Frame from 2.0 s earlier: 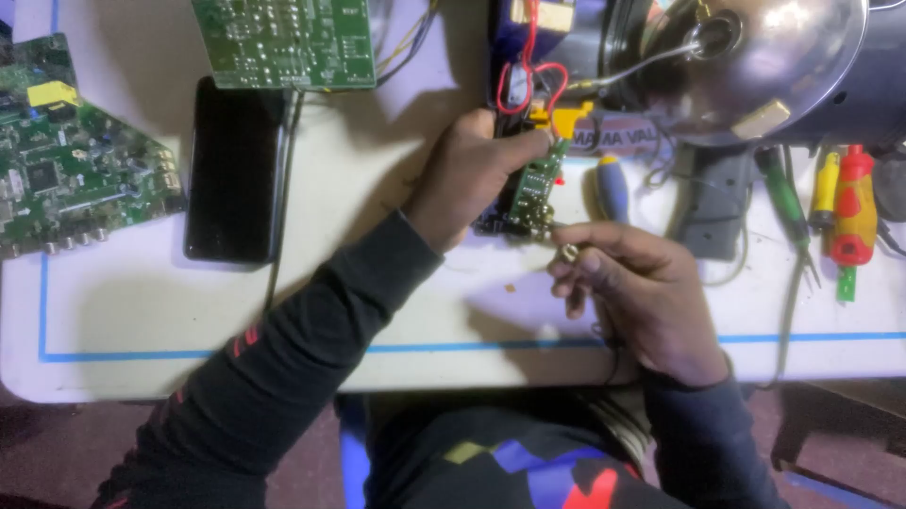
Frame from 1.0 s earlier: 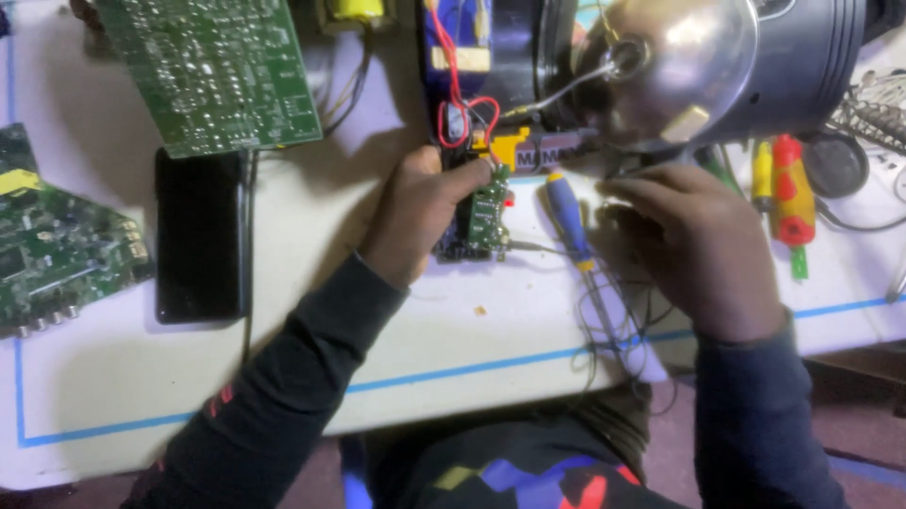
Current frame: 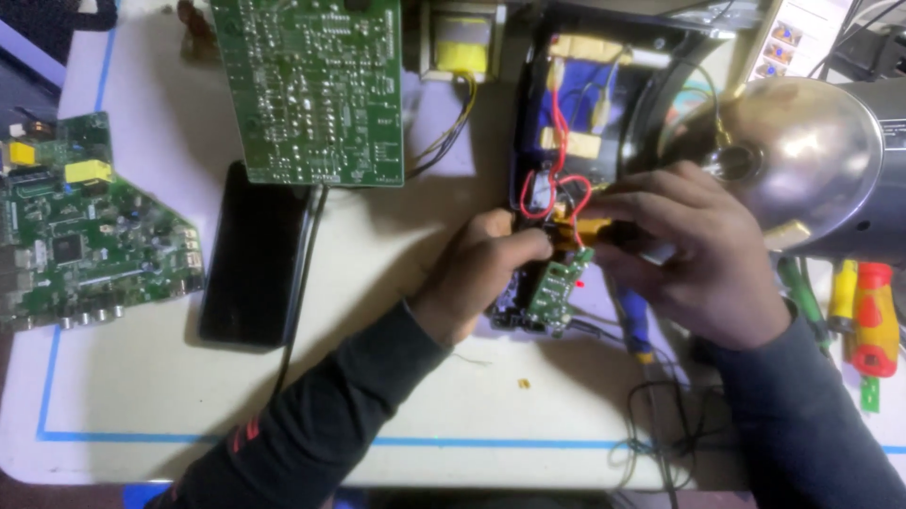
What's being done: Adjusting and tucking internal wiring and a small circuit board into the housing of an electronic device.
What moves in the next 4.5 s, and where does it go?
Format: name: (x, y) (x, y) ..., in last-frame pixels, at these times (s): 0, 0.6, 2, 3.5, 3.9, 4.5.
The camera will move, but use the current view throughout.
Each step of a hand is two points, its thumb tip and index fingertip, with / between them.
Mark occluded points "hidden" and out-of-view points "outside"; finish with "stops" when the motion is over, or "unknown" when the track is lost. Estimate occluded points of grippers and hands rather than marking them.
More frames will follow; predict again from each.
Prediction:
left hand: (548, 246)/(553, 243) (543, 252)/(537, 252) (544, 251)/(531, 250) (556, 237)/(570, 214) (564, 239)/(566, 241) (582, 256)/(583, 228)
right hand: (589, 253)/(589, 213) (607, 231)/(592, 218) (596, 229)/(590, 217) (628, 228)/(627, 226) (639, 230)/(636, 225) (626, 220)/(622, 218)

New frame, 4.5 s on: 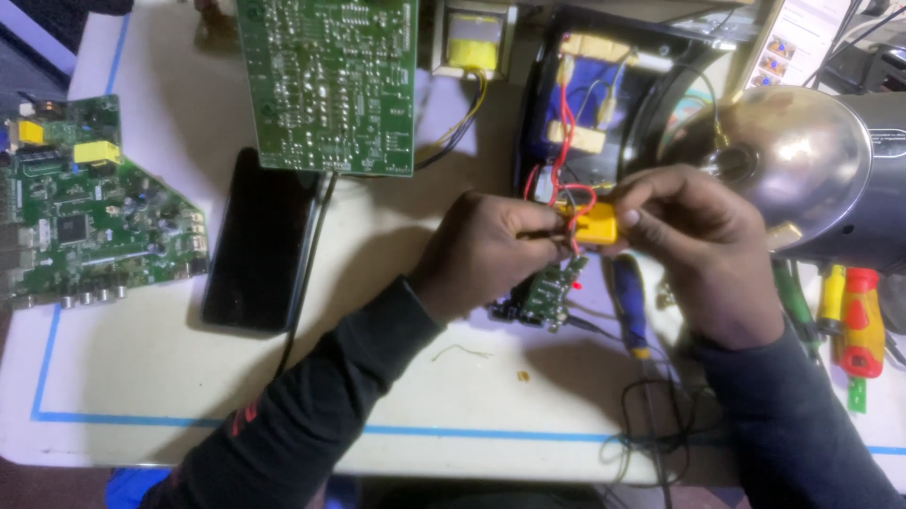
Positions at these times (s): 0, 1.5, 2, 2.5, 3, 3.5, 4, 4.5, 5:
yellow plastic switch piece: (596, 225) (598, 230) (597, 229) (594, 232) (565, 229) (566, 227) (566, 228) stops
left hand: (583, 250)/(585, 223) (567, 231)/(573, 236) (561, 234)/(567, 243) (552, 228)/(547, 238) (541, 224)/(531, 239) (538, 229)/(532, 237) (540, 229)/(533, 240) (533, 226)/(526, 244) (529, 230)/(525, 247)
right hand: (626, 217)/(623, 214) (630, 226)/(632, 225) (626, 229)/(632, 225) (605, 258)/(598, 219) (586, 240)/(581, 221) (584, 245)/(579, 217) (580, 244)/(576, 215) (572, 246)/(575, 226) (576, 244)/(573, 223)

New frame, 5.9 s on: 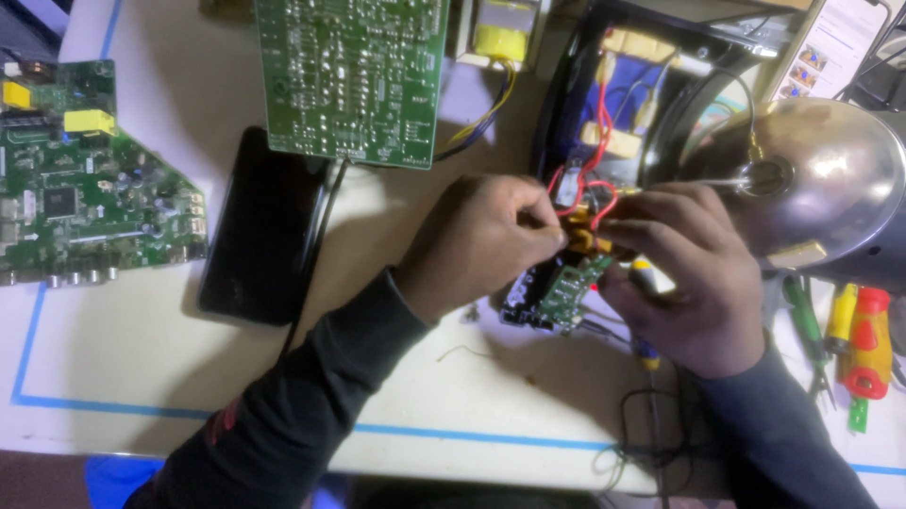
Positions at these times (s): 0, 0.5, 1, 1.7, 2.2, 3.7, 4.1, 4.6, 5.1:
right hand: (606, 254)/(600, 235) (588, 257)/(597, 235) stops

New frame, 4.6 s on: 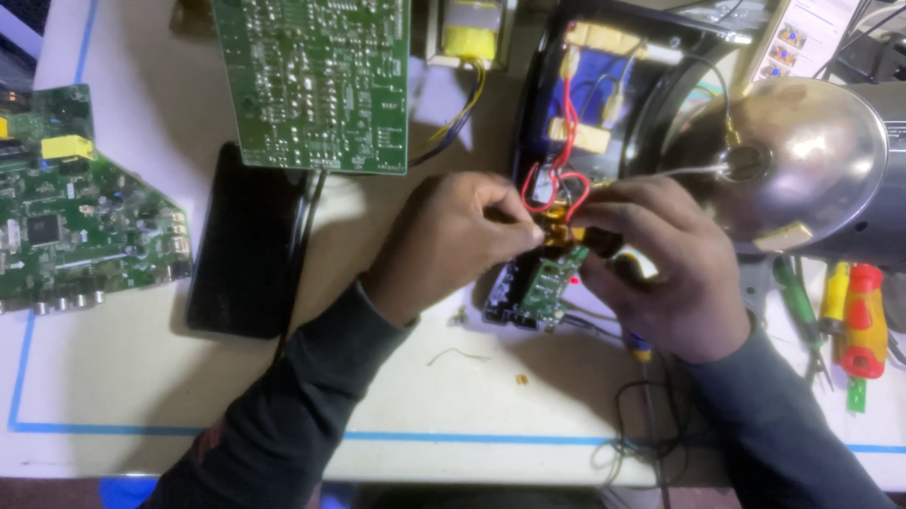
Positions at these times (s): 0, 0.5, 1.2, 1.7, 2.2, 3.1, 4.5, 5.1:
left hand: (534, 232)/(524, 247) (533, 230)/(524, 242) (534, 229)/(519, 239) (518, 237)/(497, 247) (527, 224)/(512, 231) (533, 229)/(538, 223) (534, 232)/(541, 223) (525, 230)/(517, 246)
right hand: (572, 249)/(575, 223) (570, 253)/(572, 227) (575, 246)/(577, 222) (577, 246)/(578, 226) (579, 253)/(577, 219) (569, 248)/(577, 228) (585, 249)/(583, 217) (592, 250)/(583, 217)

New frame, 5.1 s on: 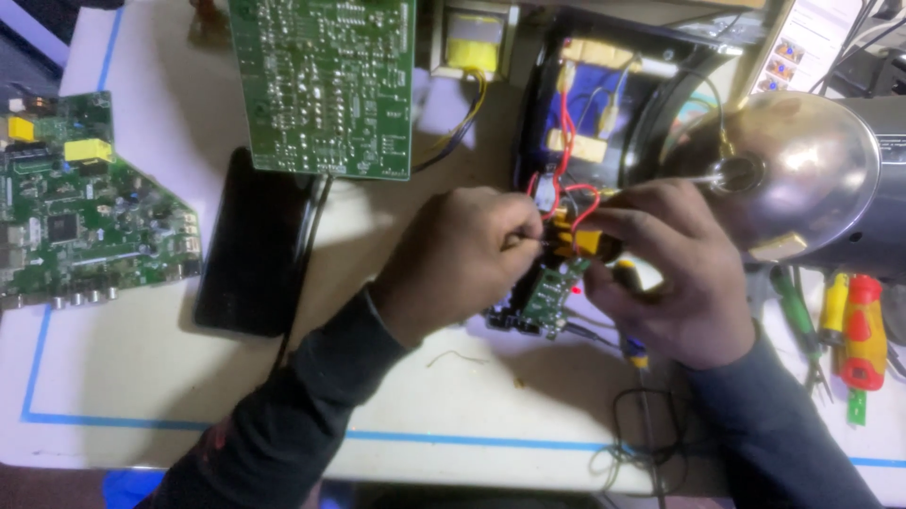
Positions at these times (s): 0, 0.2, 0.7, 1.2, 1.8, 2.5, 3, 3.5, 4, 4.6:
left hand: (526, 237)/(518, 252) (534, 235)/(533, 247) (508, 226)/(514, 243) (540, 239)/(566, 236) (527, 239)/(542, 244) (541, 237)/(552, 243) (531, 237)/(536, 238) (524, 246)/(534, 238) (523, 238)/(515, 247) (545, 237)/(513, 248)
right hand: (591, 258)/(582, 225) (599, 258)/(588, 221) (588, 258)/(589, 227) (592, 260)/(592, 229) (596, 263)/(590, 231) (582, 258)/(589, 227) (576, 251)/(584, 241) (595, 247)/(578, 236) (590, 238)/(581, 231) (590, 260)/(578, 232)

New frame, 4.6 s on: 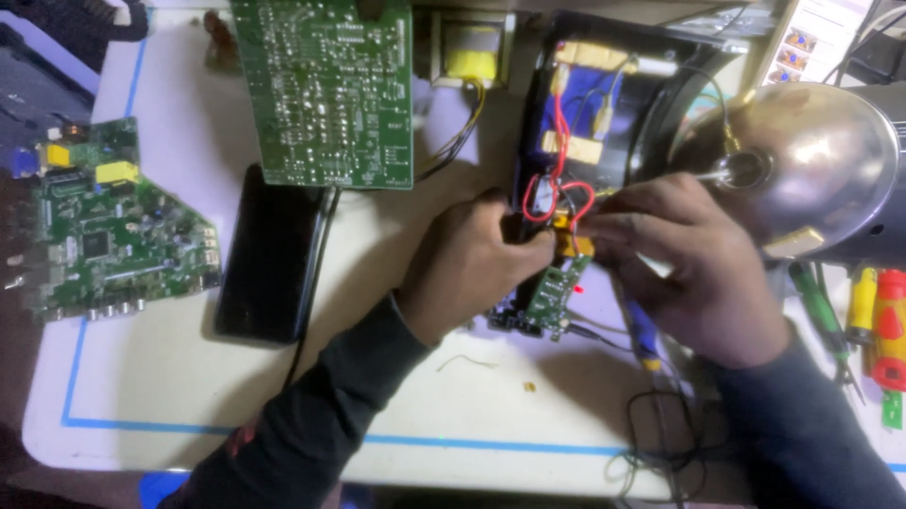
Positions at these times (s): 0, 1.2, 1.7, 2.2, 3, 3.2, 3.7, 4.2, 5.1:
left hand: (550, 238)/(518, 251) (559, 243)/(515, 263) (560, 248)/(539, 261) (551, 238)/(544, 252) (535, 239)/(530, 233) (532, 237)/(523, 218) (531, 236)/(506, 261) (533, 236)/(503, 260) (543, 238)/(524, 264)
right hand: (596, 260)/(582, 233) (595, 250)/(590, 231) (598, 251)/(591, 225) (595, 263)/(586, 219) (584, 260)/(584, 215) (583, 256)/(582, 217) (578, 252)/(583, 224) (584, 251)/(583, 233) (576, 253)/(577, 232)

